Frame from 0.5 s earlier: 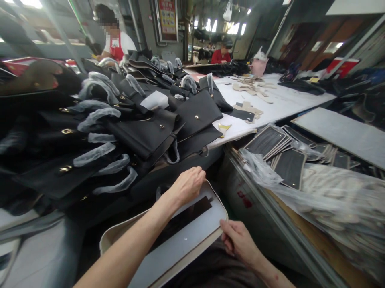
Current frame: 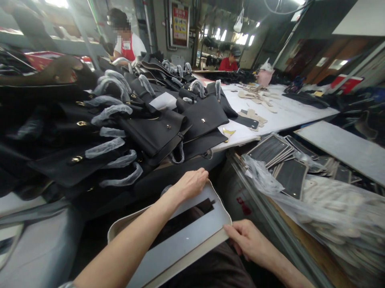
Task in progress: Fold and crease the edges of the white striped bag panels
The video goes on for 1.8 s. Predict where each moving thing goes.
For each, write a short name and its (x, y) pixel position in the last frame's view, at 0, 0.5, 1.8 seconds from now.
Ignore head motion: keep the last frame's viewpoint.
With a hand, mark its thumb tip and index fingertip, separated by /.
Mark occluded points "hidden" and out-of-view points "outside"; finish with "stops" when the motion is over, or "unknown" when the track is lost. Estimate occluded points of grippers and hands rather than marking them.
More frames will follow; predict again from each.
bag body with cream rim and slotted grey base: (173, 230) (168, 233) (179, 224)
left hand: (209, 181)/(206, 182) (159, 193)/(155, 187) (109, 259)/(112, 277)
right hand: (224, 226)/(234, 247) (216, 200)/(222, 210) (217, 202)/(215, 206)

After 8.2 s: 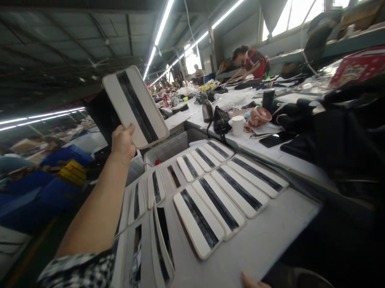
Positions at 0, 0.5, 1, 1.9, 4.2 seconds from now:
white panel with black stripe: (136, 108) (347, 235) hidden hidden outside
left hand: (134, 122)/(132, 123) (322, 249)/(298, 215) unknown

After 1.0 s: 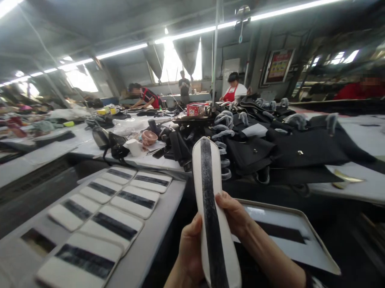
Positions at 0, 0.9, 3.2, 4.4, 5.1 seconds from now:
white panel with black stripe: (212, 214) (291, 201) (113, 274) (248, 203) (296, 208)
left hand: (207, 220)/(213, 212) (269, 194)/(257, 183) (84, 273)/(96, 257) (244, 230)/(227, 195) (261, 222)/(255, 210)
right hand: (218, 198)/(209, 203) (296, 193)/(275, 193) (106, 237)/(117, 235) (241, 183)/(231, 184) (273, 188)/(258, 190)

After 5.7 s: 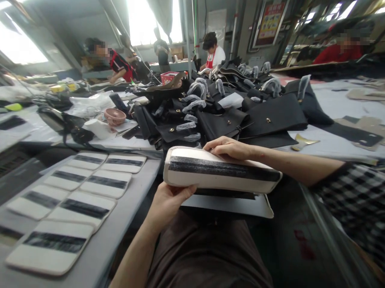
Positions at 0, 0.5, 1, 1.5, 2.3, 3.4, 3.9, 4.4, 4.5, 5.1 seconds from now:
bag body with cream rim and slotted grey base: (227, 203) (227, 203) (227, 203) (227, 203) (227, 203) (219, 195) (218, 196) (220, 194) (221, 194) (224, 194)
white panel with black stripe: (223, 170) (226, 175) (230, 165) (222, 177) (221, 194) (222, 190) (220, 192) (222, 190) (222, 190) (225, 192)
left hand: (198, 187)/(195, 180) (198, 184)/(196, 178) (203, 175)/(197, 180) (192, 190)/(183, 176) (174, 196)/(172, 191) (176, 191)/(173, 185) (172, 192)/(171, 186) (175, 186)/(177, 188) (175, 187)/(178, 187) (176, 185)/(179, 191)
right hand: (214, 154)/(203, 158) (214, 157)/(207, 161) (217, 147)/(211, 151) (209, 157)/(202, 161) (210, 173)/(201, 170) (201, 200)/(189, 184) (193, 203)/(184, 185) stops

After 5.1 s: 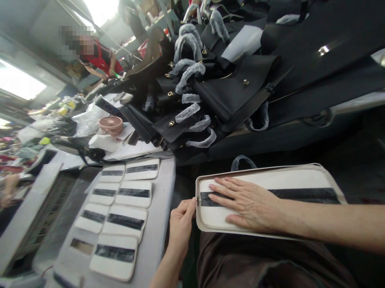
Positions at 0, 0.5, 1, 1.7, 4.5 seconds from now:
bag body with cream rim and slotted grey base: (268, 203) (268, 204) (272, 205) (262, 203) (246, 199)
white panel with black stripe: (269, 198) (270, 198) (272, 196) (261, 199) (254, 197)
left hand: (197, 200)/(203, 203) (202, 198)/(197, 200) (205, 194)/(198, 195) (206, 195)/(193, 179) (342, 223)/(355, 212)

